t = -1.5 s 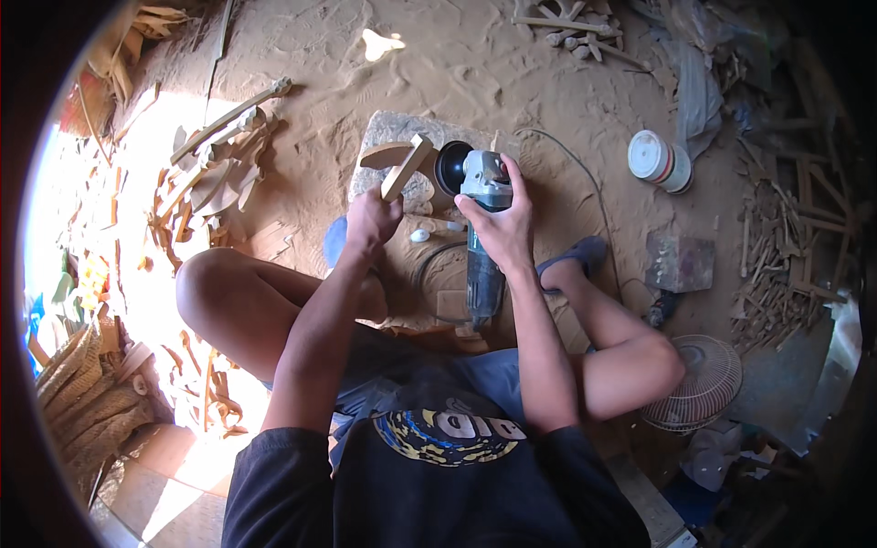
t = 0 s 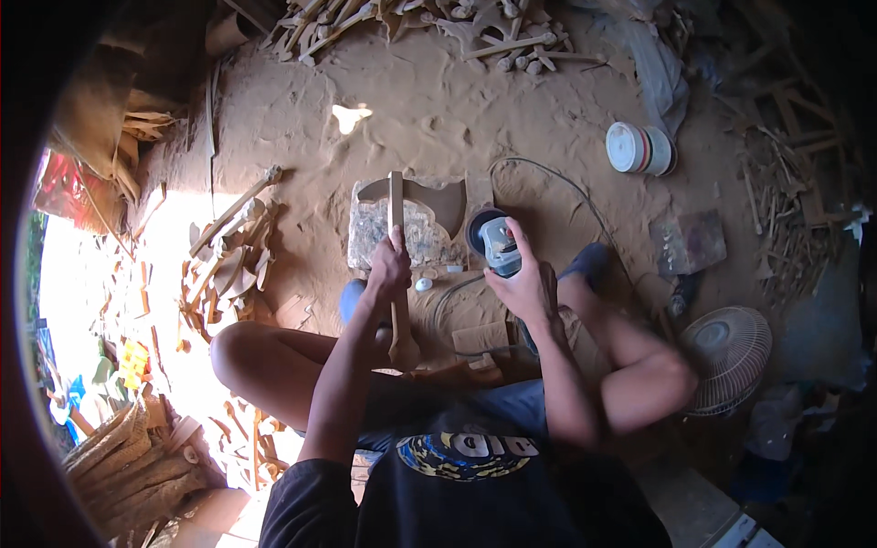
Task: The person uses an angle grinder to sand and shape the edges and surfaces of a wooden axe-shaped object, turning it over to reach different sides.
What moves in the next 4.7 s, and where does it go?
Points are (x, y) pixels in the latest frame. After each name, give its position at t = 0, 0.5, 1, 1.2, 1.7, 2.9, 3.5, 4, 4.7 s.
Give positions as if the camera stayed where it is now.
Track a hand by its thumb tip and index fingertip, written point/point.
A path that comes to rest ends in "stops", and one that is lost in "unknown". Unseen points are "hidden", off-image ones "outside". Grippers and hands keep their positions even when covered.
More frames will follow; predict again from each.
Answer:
angle grinder: (507, 263) (468, 260) (484, 280) (475, 265) (473, 274) (468, 240) (441, 229) (454, 236) (477, 230)
left hand: (398, 225)/(405, 248) (403, 231)/(406, 249) (403, 228)/(407, 246) (404, 230)/(407, 248) (403, 234)/(406, 248) (404, 234)/(406, 250) (404, 240)/(406, 252) (406, 242)/(408, 249) (418, 239)/(416, 247)
right hand: (492, 268)/(514, 215) (455, 268)/(465, 216) (468, 284)/(481, 232) (463, 274)/(475, 223) (464, 284)/(476, 233) (454, 249)/(470, 197) (431, 240)/(441, 189) (441, 245)/(454, 194) (462, 236)/(483, 188)

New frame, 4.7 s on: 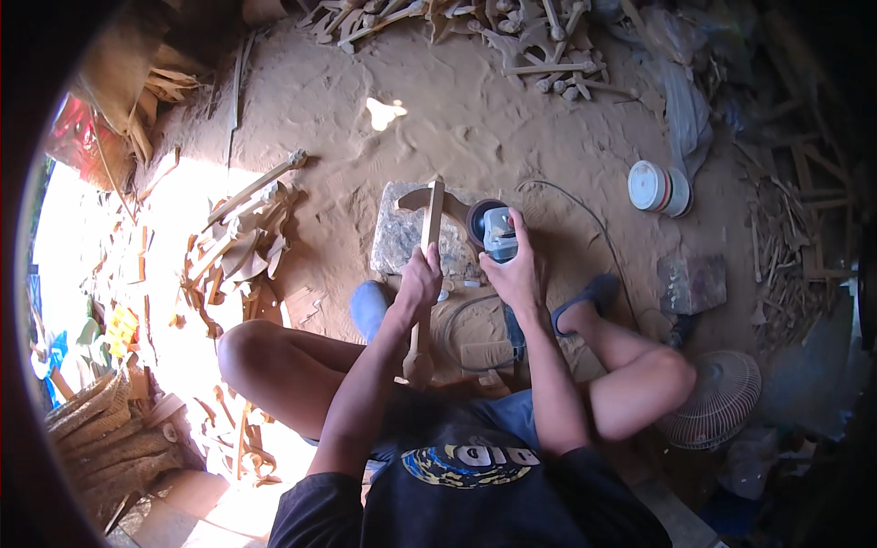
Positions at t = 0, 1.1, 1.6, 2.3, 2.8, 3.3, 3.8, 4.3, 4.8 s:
wooden axe: (432, 230) (419, 229) (418, 230) (412, 214) (458, 224) (471, 240) stops
angle grinder: (503, 251) (474, 253) (482, 270) (670, 306) (650, 316) (582, 295) (516, 295) (513, 296) (514, 287)
left hand: (436, 250)/(431, 257) (424, 252)/(421, 251) (422, 246)/(420, 260) (407, 247)/(404, 233) (440, 215)/(443, 188) (442, 261)/(435, 250) (443, 264)/(439, 257) stops
right hand: (487, 255)/(514, 210) (458, 260)/(478, 210) (467, 277)/(488, 227) (676, 284)/(712, 258) (662, 294)/(693, 270) (561, 300)/(594, 253) (509, 308)/(521, 258) (505, 308)/(519, 257) (508, 298)/(522, 248)

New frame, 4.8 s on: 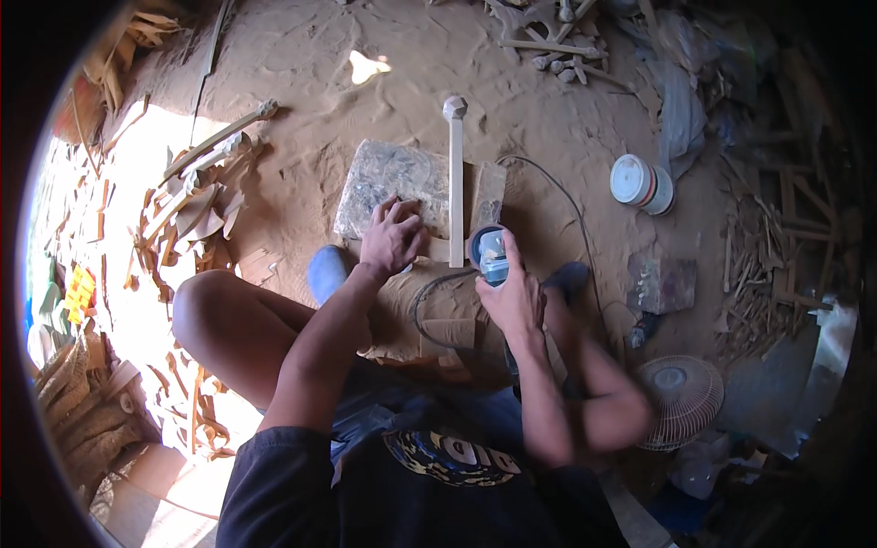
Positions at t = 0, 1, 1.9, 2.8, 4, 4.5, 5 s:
wooden axe: (456, 219) (456, 222) (451, 219) (472, 221) stops
angle grinder: (495, 271) (513, 259) (524, 253) (544, 278) (503, 267) (525, 263) (516, 268)
left hand: (420, 235)/(418, 227) (422, 235)/(420, 228) (415, 236)/(413, 224) (420, 221)/(395, 212) (427, 219)/(402, 208) (430, 222)/(410, 207) (425, 223)/(402, 208)
right hand: (486, 281)/(509, 232) (501, 261)/(529, 216) (506, 255)/(542, 212) (521, 280)/(564, 249) (491, 276)/(523, 230) (511, 269)/(550, 235) (501, 277)/(541, 242)

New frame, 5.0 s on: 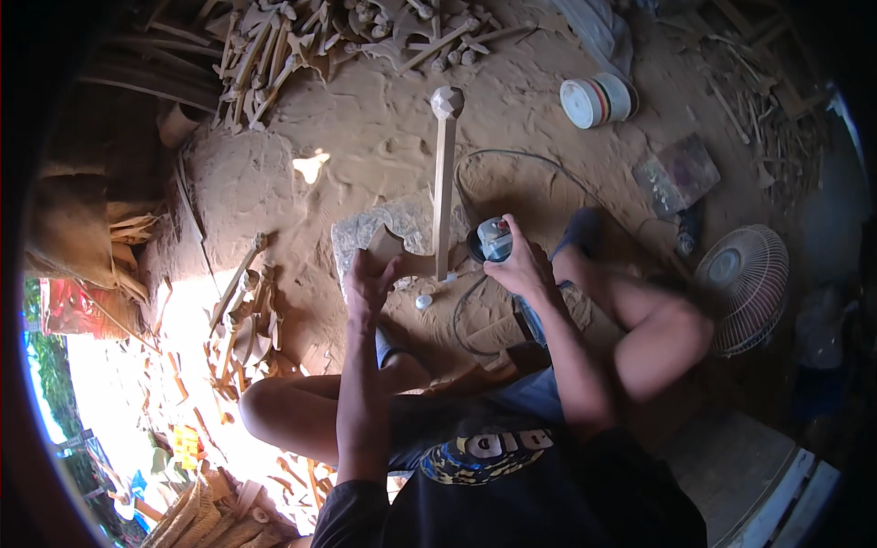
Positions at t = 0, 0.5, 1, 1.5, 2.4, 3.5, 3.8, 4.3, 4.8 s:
angle grinder: (500, 252) (500, 248) (528, 238) (505, 277) (491, 294) (505, 240) (529, 243) (535, 242) (563, 250)
left hand: (401, 261)/(380, 260) (399, 259)/(376, 257) (400, 263)/(376, 259) (432, 281)/(432, 270) (438, 284)/(432, 281) stops
right hand: (488, 268)/(511, 216) (490, 262)/(509, 213) (511, 251)/(541, 199) (498, 290)/(507, 239) (485, 307)/(488, 256) (493, 254)/(504, 200) (505, 241)/(523, 196) (499, 240)/(513, 208) (534, 233)/(554, 199)

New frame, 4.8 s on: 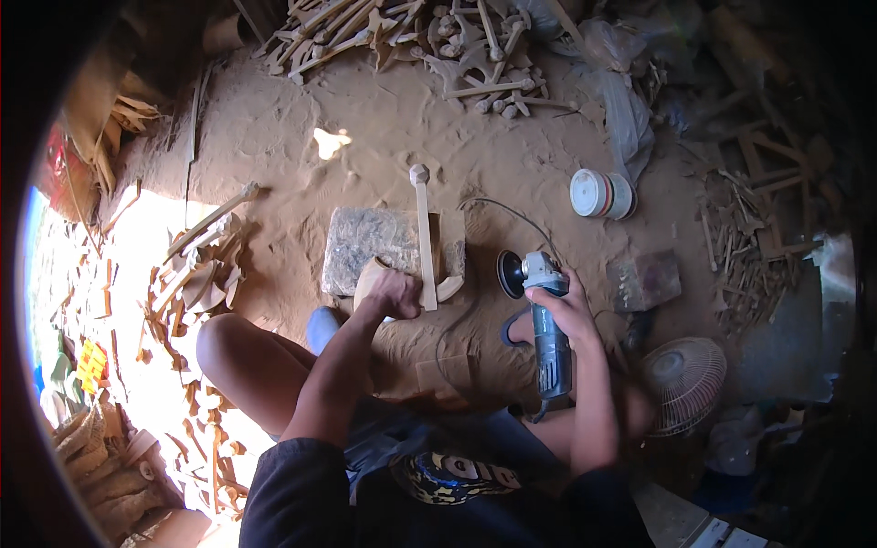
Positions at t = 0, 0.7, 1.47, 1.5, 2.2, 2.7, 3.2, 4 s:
wooden axe: (426, 267) (365, 177) (412, 281) stops
angle grinder: (547, 312) (582, 315) (468, 267) (460, 265) (424, 254) (439, 277) (436, 270) (460, 250)
left hand: (412, 305)/(407, 300) (334, 177)/(327, 159) (390, 245)/(384, 259) stops
right hand: (531, 291)/(551, 268) (601, 285)/(594, 281) (451, 279)/(472, 227) (444, 274)/(461, 221) (413, 265)/(419, 218) (429, 286)/(438, 242) (423, 278)/(437, 233) (424, 240)/(428, 201)

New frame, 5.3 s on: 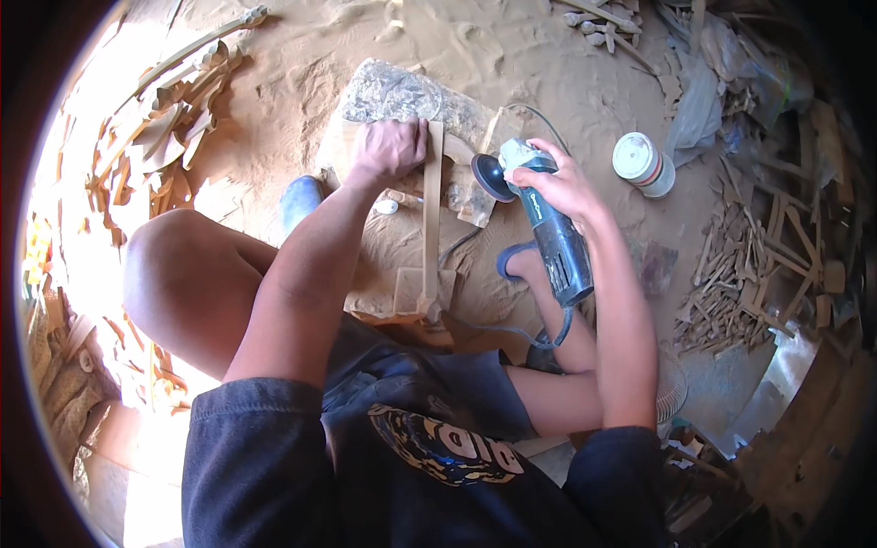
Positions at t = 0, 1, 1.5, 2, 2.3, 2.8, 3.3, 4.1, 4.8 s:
wooden axe: (432, 185) (431, 182) (432, 182) (430, 185) (431, 183) (428, 184) (430, 183) (433, 183) (462, 149)
angle grinder: (543, 212) (476, 205) (471, 206) (490, 222) (487, 219) (511, 214) (513, 233) (634, 325) (632, 320)
left hand: (425, 123)/(408, 138) (424, 124)/(407, 138) (424, 124)/(409, 137) (420, 124)/(406, 135) (421, 124)/(407, 136) (418, 126)/(405, 137) (420, 124)/(406, 137) (448, 201)/(414, 172) (428, 134)/(454, 123)
right hand: (517, 178)/(533, 145) (456, 220)/(474, 170) (453, 222)/(470, 172) (466, 235)/(493, 192) (465, 226)/(493, 189) (486, 216)/(523, 180) (495, 210)/(521, 176) (661, 305)/(687, 285) (664, 302)/(689, 286)

